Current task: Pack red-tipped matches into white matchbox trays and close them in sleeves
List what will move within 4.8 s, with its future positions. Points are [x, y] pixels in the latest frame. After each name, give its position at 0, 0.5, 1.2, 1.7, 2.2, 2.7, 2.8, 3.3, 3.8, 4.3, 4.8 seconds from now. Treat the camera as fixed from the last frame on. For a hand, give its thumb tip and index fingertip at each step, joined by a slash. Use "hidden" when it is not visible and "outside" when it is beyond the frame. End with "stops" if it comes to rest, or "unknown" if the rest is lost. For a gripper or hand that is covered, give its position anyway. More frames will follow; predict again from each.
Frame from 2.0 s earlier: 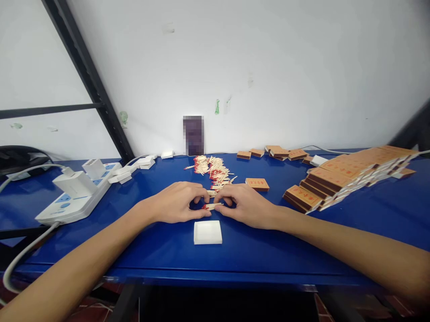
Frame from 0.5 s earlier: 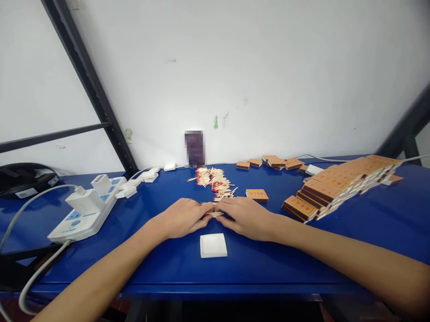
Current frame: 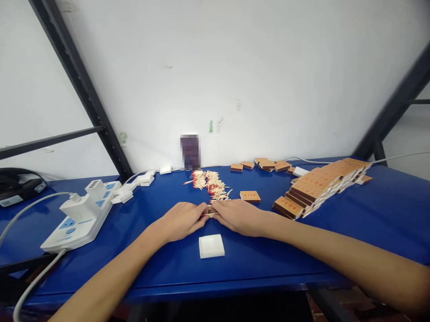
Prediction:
bunch of red-tipped matches: [210, 215] [211, 215] [212, 215] [211, 216] [211, 216] [205, 222] [206, 223] [205, 219] [206, 219] [215, 237] [214, 241]
single red-tipped match: hidden hidden [214, 222] [218, 225] [218, 234] [223, 227] [224, 225] [212, 251] [213, 251] hidden hidden
left hand: [208, 217]/[201, 217] [209, 218]/[202, 218] [209, 217]/[206, 219] [208, 219]/[205, 220] [207, 220]/[203, 221] [195, 225]/[192, 228] [196, 227]/[192, 229] [199, 227]/[197, 227] [200, 228]/[199, 228] [212, 245]/[208, 246] [210, 240]/[212, 237]
right hand: [213, 216]/[215, 215] [214, 218]/[218, 217] [218, 218]/[219, 217] [224, 222]/[220, 225] [227, 235]/[225, 232] [231, 225]/[235, 229] [232, 222]/[237, 226] [225, 244]/[228, 246] [225, 261]/[222, 235] [223, 256]/[230, 237] [226, 255]/[227, 235]

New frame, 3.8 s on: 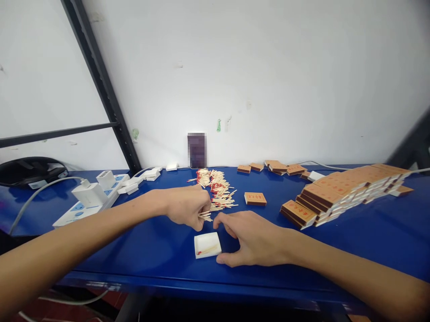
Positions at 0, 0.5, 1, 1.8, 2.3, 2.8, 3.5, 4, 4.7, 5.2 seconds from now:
bunch of red-tipped matches: [204, 216] [212, 236] [211, 239] stops
bunch of red-tipped matches: hidden hidden hidden [208, 207] [208, 207] [211, 212] [214, 217] stops
left hand: [197, 224]/[195, 223] [207, 242]/[201, 242] [205, 236]/[208, 234] [206, 230]/[192, 238] [205, 194]/[201, 197] [201, 204]/[200, 208] [202, 219]/[206, 222] [194, 216]/[195, 219] [195, 208]/[199, 209] [196, 212]/[198, 213]
right hand: [220, 262]/[220, 234] [218, 256]/[228, 238] [220, 255]/[224, 234] [217, 235]/[222, 238] [222, 212]/[219, 213] [224, 214]/[222, 218] [229, 217]/[230, 222] [232, 221]/[234, 224] [223, 220]/[220, 216] [222, 219]/[215, 210]

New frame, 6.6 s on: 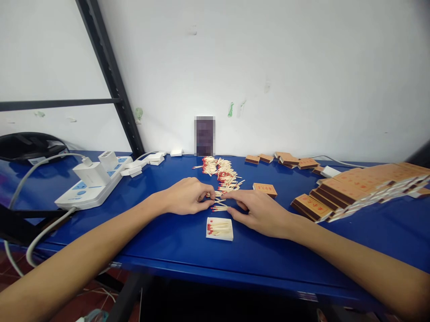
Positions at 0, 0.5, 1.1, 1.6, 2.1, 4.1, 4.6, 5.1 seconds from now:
left hand: [211, 203]/[213, 203] [209, 196]/[209, 196] [207, 199]/[208, 201] [211, 202]/[210, 203] [203, 195]/[203, 195] unknown
right hand: [229, 209]/[221, 199] [228, 210]/[223, 204] [227, 211]/[224, 208] [226, 210]/[221, 199] [226, 212]/[221, 204] [230, 212]/[218, 213] [231, 214]/[218, 217] [229, 213]/[219, 214]

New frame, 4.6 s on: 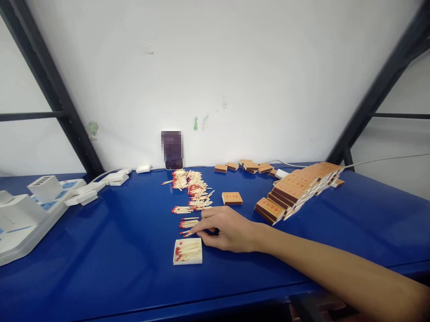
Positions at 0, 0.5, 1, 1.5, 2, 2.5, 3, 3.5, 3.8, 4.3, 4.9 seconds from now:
right hand: [202, 233]/[189, 239] [200, 232]/[190, 234] [200, 233]/[188, 235] [199, 232]/[190, 230] [198, 231]/[189, 227] [197, 232]/[190, 218] [195, 225]/[194, 225] [195, 226]/[199, 228] [197, 226]/[201, 229] [199, 227]/[204, 228] [200, 226]/[206, 228]

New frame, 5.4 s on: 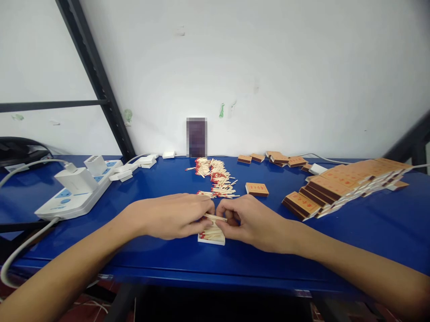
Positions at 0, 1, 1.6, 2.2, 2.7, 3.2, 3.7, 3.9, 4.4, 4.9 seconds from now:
white matchbox tray: [212, 234] [213, 233] [212, 234] [213, 225] [216, 233] stops
bunch of red-tipped matches: [216, 217] [213, 231] [212, 231] [213, 223] [216, 232] stops
bunch of red-tipped matches: [206, 194] [206, 194] [206, 194] [206, 194] [205, 196] [208, 199] [209, 203] stops
left hand: [211, 224]/[204, 225] [209, 230]/[201, 225] [208, 248]/[198, 228] [197, 188]/[195, 191] [200, 197]/[203, 192] [203, 202]/[202, 201] [206, 201]/[202, 203] [206, 202]/[202, 202] [205, 196]/[201, 202] [203, 202]/[204, 201]
right hand: [219, 224]/[224, 226] [221, 227]/[221, 231] [220, 231]/[211, 227] [220, 232]/[216, 220] [223, 225]/[219, 215] [224, 205]/[215, 200] [225, 208]/[212, 205] stops

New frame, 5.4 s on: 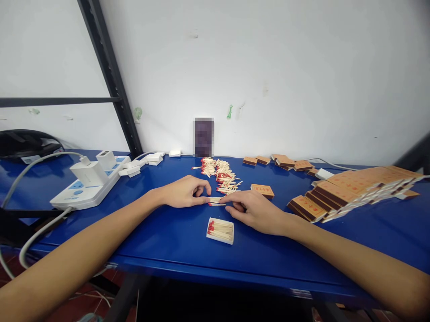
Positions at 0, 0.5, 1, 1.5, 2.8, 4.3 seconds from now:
single red-tipped match: hidden hidden hidden hidden [228, 198] [244, 201]
left hand: [211, 201]/[209, 198] [212, 201]/[209, 196] [213, 201]/[210, 193] [211, 195]/[209, 194] [216, 193]/[209, 196] [215, 209]/[206, 206]
right hand: [228, 208]/[219, 205] [228, 207]/[220, 206] [227, 207]/[216, 203] [227, 208]/[220, 206] [230, 200]/[223, 201] [247, 193]/[250, 200]

